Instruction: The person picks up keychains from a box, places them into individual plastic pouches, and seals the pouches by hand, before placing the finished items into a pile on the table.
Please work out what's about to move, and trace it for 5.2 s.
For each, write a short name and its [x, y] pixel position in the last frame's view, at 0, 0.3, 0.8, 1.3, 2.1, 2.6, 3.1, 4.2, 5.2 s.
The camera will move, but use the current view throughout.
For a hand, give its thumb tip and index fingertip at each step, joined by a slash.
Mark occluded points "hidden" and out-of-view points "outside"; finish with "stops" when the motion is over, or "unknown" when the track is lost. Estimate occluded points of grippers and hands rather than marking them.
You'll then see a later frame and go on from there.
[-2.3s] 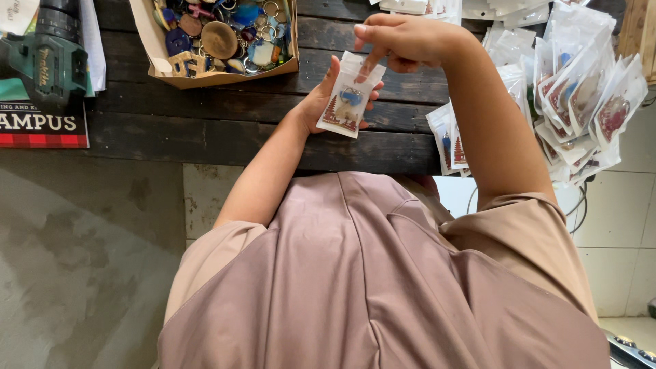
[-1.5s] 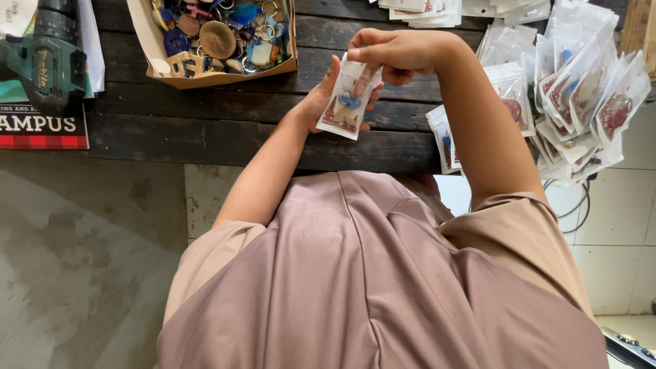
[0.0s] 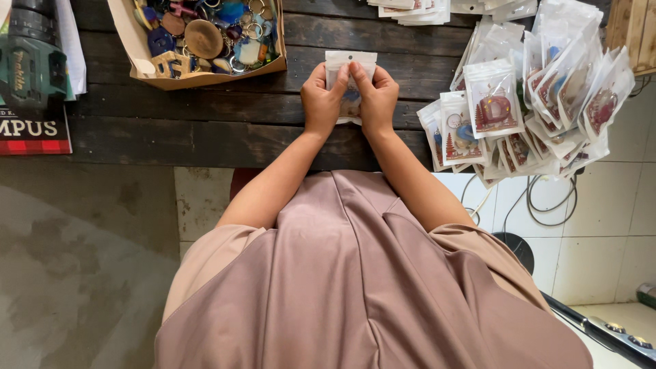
white printed zip pouch: hidden hidden hidden hidden hidden outside outside [341, 111] [339, 107]
left hand: [344, 67]/[346, 74] [333, 65]/[337, 87] [317, 58]/[335, 63] [328, 65]/[351, 59] [335, 69]/[357, 68] [304, 64]/[347, 60] [297, 59]/[342, 48] [340, 72]/[367, 73] [332, 68]/[363, 96]
right hand: [354, 65]/[352, 69] [371, 66]/[358, 76] [353, 92]/[369, 65] unknown

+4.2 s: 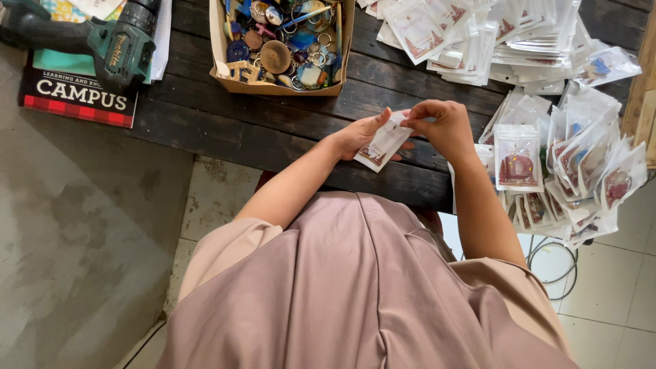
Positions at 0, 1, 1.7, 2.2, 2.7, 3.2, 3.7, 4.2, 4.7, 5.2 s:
white printed zip pouch: [383, 141] [383, 138] [391, 133] [386, 141] [398, 122] [396, 118] [385, 130] [391, 123] [391, 109] [392, 113]
deep blue scalloped resin keychain: hidden hidden hidden hidden hidden [296, 45] [323, 41] [404, 50] [431, 85] [431, 87]
left hand: [391, 108]/[412, 114] [385, 103]/[406, 133] [393, 94]/[411, 131] [402, 125]/[407, 120] [399, 111]/[409, 116] [395, 96]/[412, 114] [394, 90]/[411, 116] [388, 81]/[423, 119] [375, 72]/[420, 102] [383, 80]/[422, 110]
right hand: [405, 127]/[408, 122] [398, 130]/[404, 123] [399, 129]/[403, 135] [318, 41]/[314, 48] [314, 48]/[315, 49] [308, 49]/[301, 40] [310, 38]/[336, 30] [407, 56]/[400, 30] [435, 86]/[441, 63] [434, 88]/[439, 73]

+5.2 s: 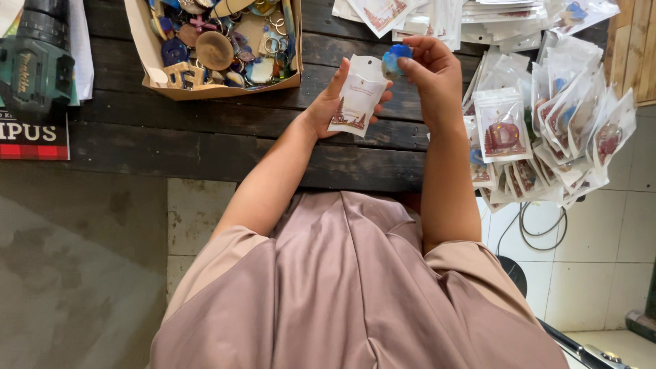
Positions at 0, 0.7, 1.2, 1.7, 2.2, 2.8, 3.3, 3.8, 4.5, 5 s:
deep blue scalloped resin keychain: [397, 60] [380, 72] [368, 92] [362, 106] [359, 110] [359, 112] [359, 112] [355, 111] [360, 105] [358, 103]
left hand: [342, 61]/[391, 87] [347, 64]/[393, 94] [349, 64]/[393, 96] [349, 64]/[394, 88] [345, 62]/[393, 94] [348, 65]/[394, 95] [344, 62]/[396, 92] [347, 70]/[386, 81] [356, 68]/[359, 71] [345, 67]/[353, 80]
right hand: [400, 61]/[403, 44] [389, 70]/[387, 61] [373, 67]/[381, 80] [369, 34]/[364, 92] [382, 55]/[385, 66] [362, 51]/[370, 101] [368, 41]/[370, 93] [372, 72]/[380, 60] [369, 70]/[366, 68] [373, 69]/[364, 76]

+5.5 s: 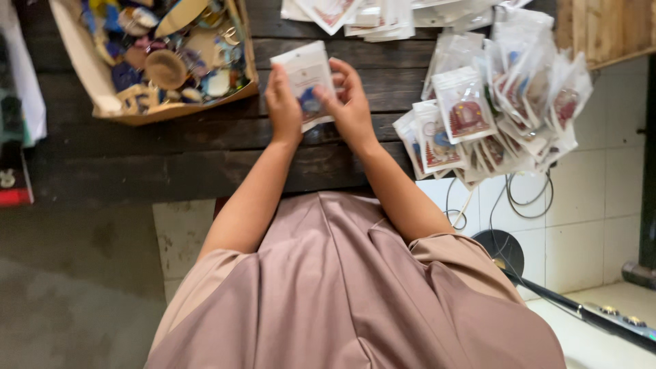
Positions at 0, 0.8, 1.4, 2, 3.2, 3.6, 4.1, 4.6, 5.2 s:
white printed zip pouch: [305, 86] [556, 76] [551, 85] stops
deep blue scalloped resin keychain: [310, 101] [555, 86] [549, 93] stops
white printed zip pouch: [328, 9] [328, 9] [328, 9] [328, 9] [295, 111] [299, 119] [302, 116] stops
light blue and white resin keychain: [216, 83] [216, 83] [216, 83] [216, 83] [216, 83] [216, 83] [216, 83] [214, 85] [210, 38]
left hand: [277, 72]/[296, 67] [303, 76]/[327, 78] [305, 78]/[330, 81] [305, 72]/[322, 73] [268, 61]/[317, 72] [285, 60]/[318, 86] [296, 59]/[342, 84] [302, 63]/[337, 73] [293, 55]/[334, 73]
right hand: [328, 85]/[334, 63] [574, 90]/[578, 78] [615, 96]/[600, 86] [632, 114]/[632, 97] [310, 97]/[302, 64] [320, 92]/[318, 84] [245, 65]/[246, 64] [209, 97]/[232, 74] [228, 32]/[226, 37]

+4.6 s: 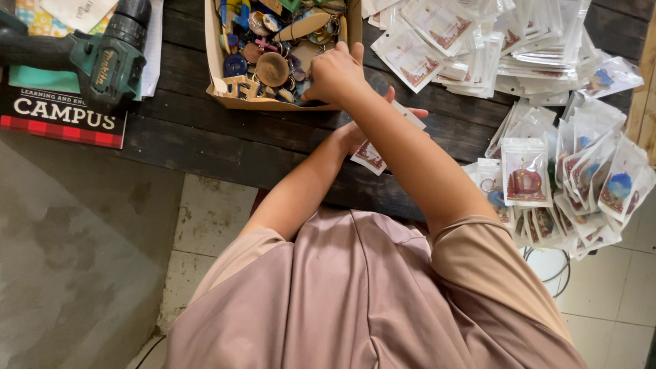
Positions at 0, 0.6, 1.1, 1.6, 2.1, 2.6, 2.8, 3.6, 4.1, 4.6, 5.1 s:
white printed zip pouch: [387, 139] [381, 138] [385, 140] [387, 148] [385, 151] [386, 152] stops
light blue and white resin keychain: [308, 94] [341, 61] [456, 84] [430, 110] [412, 125] [399, 139] [398, 140] [387, 151] [388, 152] [383, 162] [385, 163]
left hand: [397, 98]/[422, 114] [389, 88]/[416, 112] [382, 92]/[421, 109] [389, 109]/[415, 104] [386, 103]/[421, 109] [388, 105]/[418, 109] [386, 104]/[421, 111] [389, 107]/[404, 100] [391, 108]/[405, 101] [389, 102]/[417, 111] [390, 97]/[422, 112]
right hand: [299, 103]/[325, 88] [357, 60]/[350, 62] [482, 96]/[461, 79] [438, 113]/[443, 92] [417, 124]/[418, 117] [412, 133]/[407, 136] [412, 132]/[406, 131] [421, 106]/[415, 115] [423, 104]/[403, 122] [400, 108]/[390, 131] [396, 125]/[395, 131]

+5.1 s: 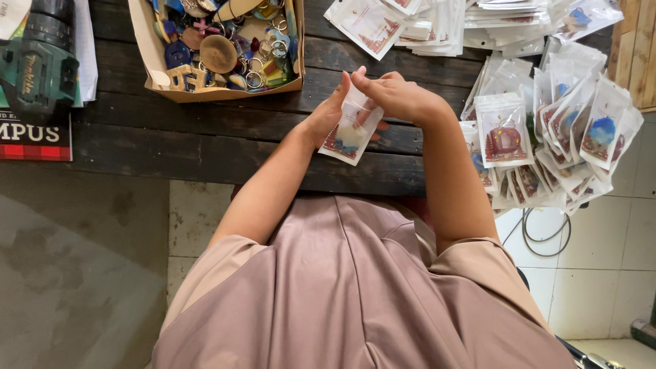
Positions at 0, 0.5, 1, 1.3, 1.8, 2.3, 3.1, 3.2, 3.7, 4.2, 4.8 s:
white printed zip pouch: [605, 123] [605, 123] [605, 123] [605, 123] [605, 123] [605, 123] [605, 123] [605, 123] [593, 129] [600, 123] [600, 120]
white printed zip pouch: [353, 125] [351, 112] [361, 106] [360, 103] [358, 102] [385, 95] [486, 126] [485, 130] [448, 121] [455, 102] [432, 93]
light blue and white resin keychain: [348, 137] [349, 129] [358, 122] [359, 121] [357, 118] [386, 112] [495, 137] [496, 141] [451, 134] [453, 115] [424, 106]
left hand: [342, 63]/[381, 76] [346, 72]/[356, 54] [364, 85]/[362, 75] [362, 82]/[357, 84] [342, 75]/[347, 94] [324, 68]/[356, 66] [343, 73]/[365, 80] [343, 75]/[364, 81] [423, 149]/[438, 113] [443, 135]/[452, 98] [369, 62]/[364, 25]
right hand: [353, 94]/[356, 101] [368, 89]/[379, 74] [373, 83]/[373, 85] [370, 81]/[369, 85] [381, 85]/[370, 85] [395, 123]/[408, 94] [476, 143]/[508, 129] [525, 146]/[569, 126] [608, 118]/[593, 119] [609, 113]/[616, 104] [624, 114]/[620, 110]

